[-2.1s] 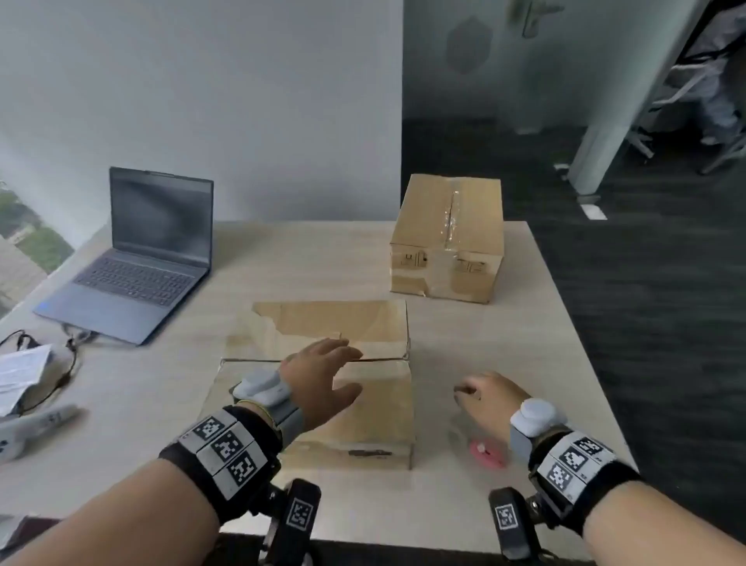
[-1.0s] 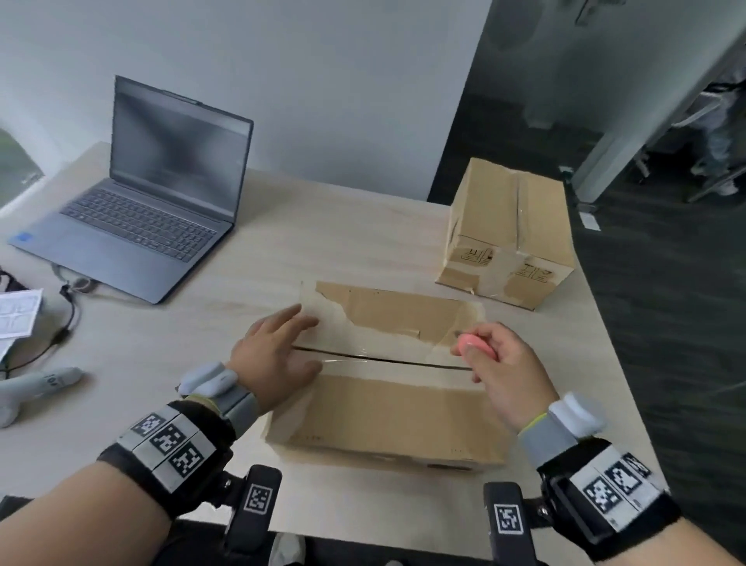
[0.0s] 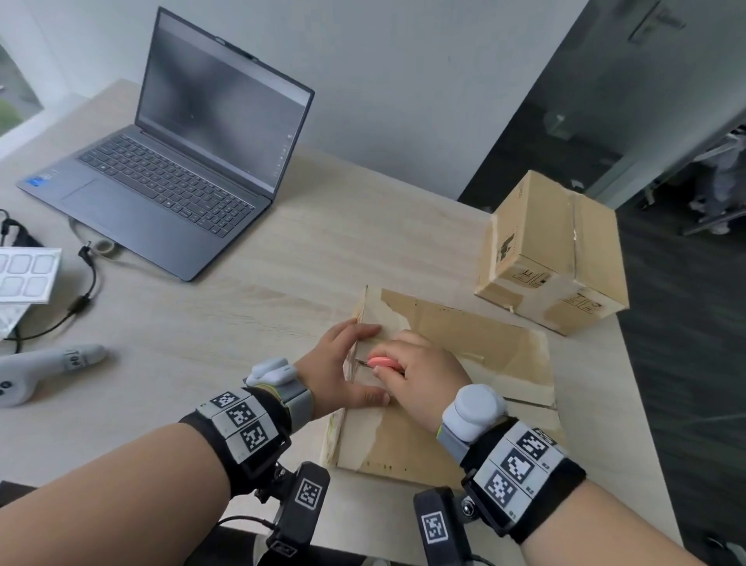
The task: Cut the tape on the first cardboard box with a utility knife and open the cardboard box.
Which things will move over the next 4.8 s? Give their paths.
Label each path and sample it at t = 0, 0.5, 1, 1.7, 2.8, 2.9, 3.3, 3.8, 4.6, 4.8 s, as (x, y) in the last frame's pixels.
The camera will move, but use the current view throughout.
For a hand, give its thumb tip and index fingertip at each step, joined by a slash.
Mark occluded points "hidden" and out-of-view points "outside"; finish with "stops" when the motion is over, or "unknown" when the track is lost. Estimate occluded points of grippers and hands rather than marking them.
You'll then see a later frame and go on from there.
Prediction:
cardboard box with torn tape marks: (443, 387) (438, 385) (441, 392) (459, 399) (474, 409) (474, 409) (475, 410) (475, 410) (476, 399) (471, 397)
small pink utility knife: (384, 364) (400, 366) (470, 382) (598, 415) (613, 423) (614, 424) (612, 426) (610, 429) (611, 402) (605, 397)
left hand: (389, 401)/(383, 328) (388, 400)/(378, 326) (393, 397)/(381, 326) (551, 431)/(541, 393) (566, 468)/(540, 405) (567, 469)/(541, 405) (567, 467)/(542, 403) (543, 417)/(543, 402) (540, 392)/(558, 358) (534, 394)/(547, 354)
right hand: (377, 367)/(365, 361) (399, 369)/(387, 367) (467, 379)/(454, 383) (585, 413)/(566, 411) (570, 413)/(576, 411) (570, 413)/(576, 411) (572, 418)/(574, 415) (576, 427)/(574, 423) (578, 391)/(576, 387) (572, 386)/(573, 382)

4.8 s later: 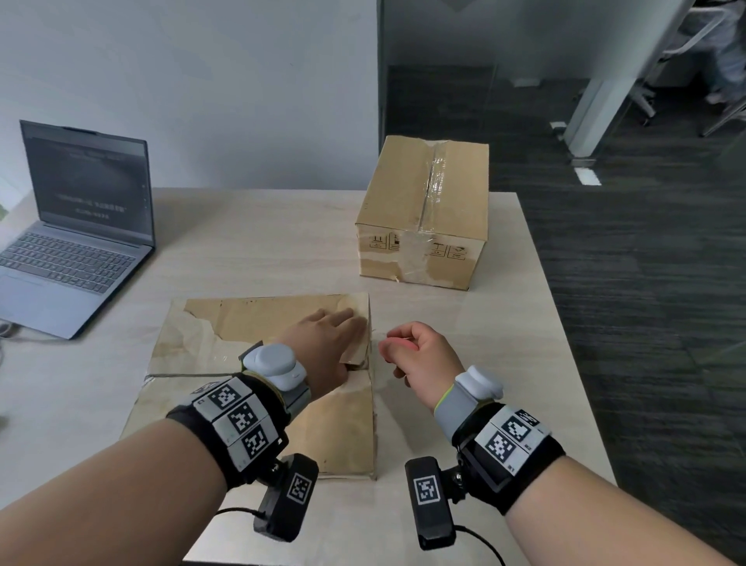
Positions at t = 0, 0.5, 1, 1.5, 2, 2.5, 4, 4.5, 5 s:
cardboard box with torn tape marks: (262, 380) (261, 381) (275, 387) (339, 385) (424, 396) (409, 395) (396, 393) (408, 394) (404, 388)
small pink utility knife: (396, 345) (389, 352) (402, 348) (418, 334) (398, 362) (308, 329) (311, 363) (289, 343) (304, 334)
left hand: (343, 361)/(365, 317) (343, 361)/(366, 322) (285, 350)/(280, 318) (272, 356)/(252, 319) (360, 333)/(372, 345) (304, 318)/(321, 326) (317, 356)/(306, 349) (291, 336)/(282, 334) (308, 330)/(290, 326)
right hand: (384, 343)/(387, 339) (373, 355)/(373, 351) (397, 349)/(397, 348) (415, 332)/(416, 330) (397, 348)/(401, 346) (364, 365)/(366, 350) (312, 407)/(359, 385) (363, 366)/(364, 337) (360, 366)/(340, 303)

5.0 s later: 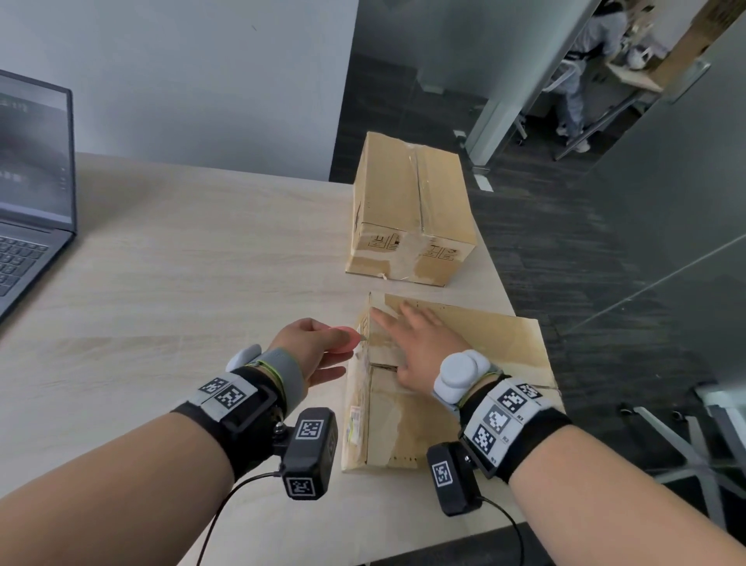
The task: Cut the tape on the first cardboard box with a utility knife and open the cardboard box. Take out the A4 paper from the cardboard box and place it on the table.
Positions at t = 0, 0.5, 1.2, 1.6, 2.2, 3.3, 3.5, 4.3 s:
cardboard box with torn tape marks: (449, 383) (448, 381) (450, 383) (448, 383) (445, 383) (465, 414) (488, 433) (484, 458)
small pink utility knife: (346, 340) (350, 341) (350, 358) (337, 366) (262, 413) hidden hidden (304, 470)
left hand: (351, 335)/(330, 332) (355, 337)/(335, 335) (357, 351)/(334, 349) (343, 363)/(327, 360) (284, 414)/(271, 408) (480, 399)/(430, 412) (493, 459)/(478, 483) (421, 498)/(473, 455)
right hand: (399, 366)/(373, 306) (401, 361)/(369, 298) (400, 364)/(369, 300) (403, 363)/(371, 304) (398, 365)/(379, 314) (521, 373)/(501, 366) (571, 389)/(554, 393) (494, 510)/(479, 452)

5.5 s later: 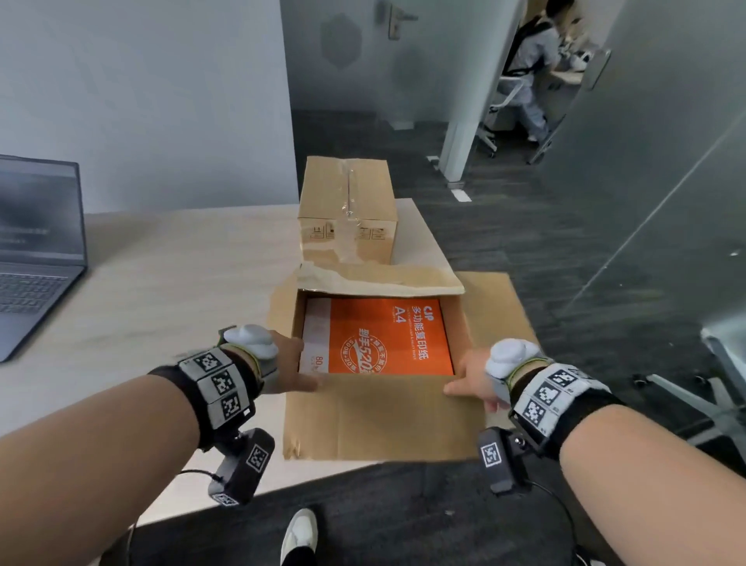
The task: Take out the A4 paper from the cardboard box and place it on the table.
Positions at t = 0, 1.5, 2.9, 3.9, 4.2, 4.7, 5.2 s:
cardboard box with torn tape marks: (385, 368) (373, 359) (376, 351) (380, 315) stops
orange pack of A4 paper: (375, 341) (375, 341) (359, 339) (394, 354) (397, 311) (348, 197) (215, 220)
left hand: (327, 384)/(292, 364) (313, 276)/(332, 271) (339, 266)/(333, 273) (367, 327)/(368, 316) (369, 289)/(371, 283) (315, 197)/(300, 186) (166, 226)/(168, 229)
right hand: (442, 384)/(468, 387) (407, 308)/(406, 311) (384, 292)/(382, 295) (426, 327)/(418, 315) (430, 262)/(430, 262) (423, 207)/(445, 199) (244, 212)/(248, 216)

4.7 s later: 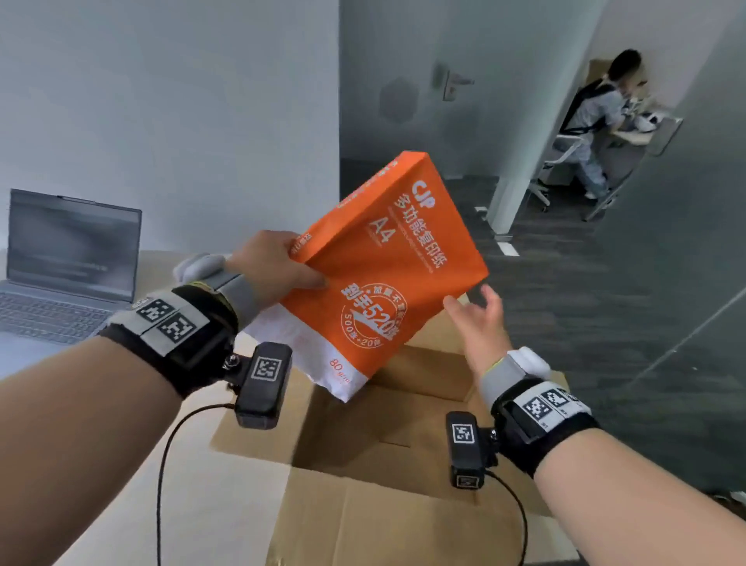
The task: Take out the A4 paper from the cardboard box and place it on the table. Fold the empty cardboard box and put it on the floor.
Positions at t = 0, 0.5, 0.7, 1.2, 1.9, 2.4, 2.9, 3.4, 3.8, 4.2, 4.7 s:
cardboard box with torn tape marks: (396, 443) (396, 443) (396, 443) (396, 443) (396, 443) (441, 435) (541, 382) (488, 387) (458, 427) (451, 427) (415, 390)
orange pack of A4 paper: (367, 278) (238, 279) (220, 296) (230, 327) (223, 328) stops
left hand: (328, 281)/(315, 269) (191, 285)/(194, 287) (184, 302)/(180, 309) (200, 328)/(196, 330) (323, 348)/(325, 323) (356, 392)/(341, 348) (491, 378)/(434, 298) (506, 430)/(510, 341) (451, 485)/(469, 418) (370, 386)/(387, 384) (254, 444)/(248, 426)
right hand: (446, 295)/(474, 284) (265, 279)/(271, 280) (245, 293)/(249, 300) (252, 325)/(255, 330) (340, 325)/(337, 332) (402, 517)/(422, 518) (566, 363)/(567, 349) (547, 436)/(525, 449) (522, 510)/(512, 530) (438, 424)/(426, 408) (364, 391)/(374, 369)

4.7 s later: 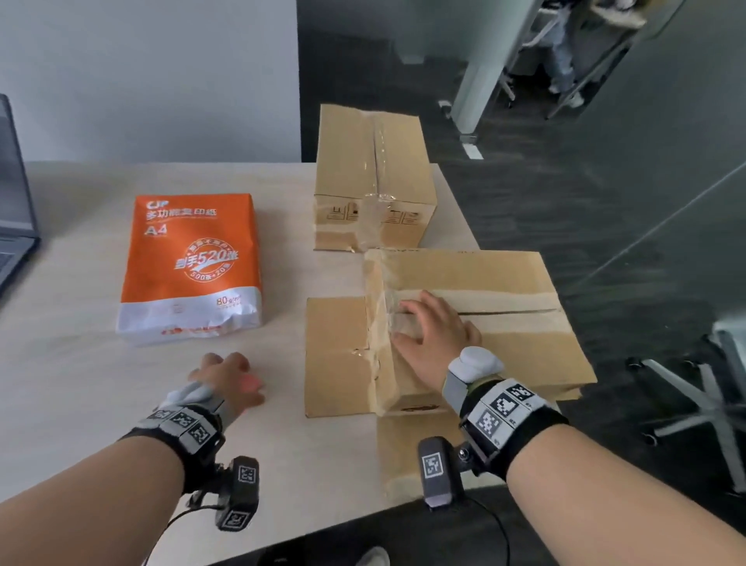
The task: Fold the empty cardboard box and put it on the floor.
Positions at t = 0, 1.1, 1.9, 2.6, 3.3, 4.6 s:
cardboard box with torn tape marks: (466, 333) (445, 355) (442, 361) (440, 356) (454, 362) (443, 365)
small pink utility knife: (248, 382) (424, 331) (384, 323) (382, 328) (473, 336) (401, 330)
left hand: (266, 397)/(252, 376) (417, 387)/(415, 295) (381, 370)/(386, 286) (382, 369)/(386, 285) (402, 367)/(390, 288) (405, 373)/(376, 293)
right hand: (396, 333)/(400, 305) (427, 310)/(417, 312) (380, 325)/(368, 323) (378, 333)/(379, 331) (470, 339)/(457, 338) (398, 327)/(396, 331)

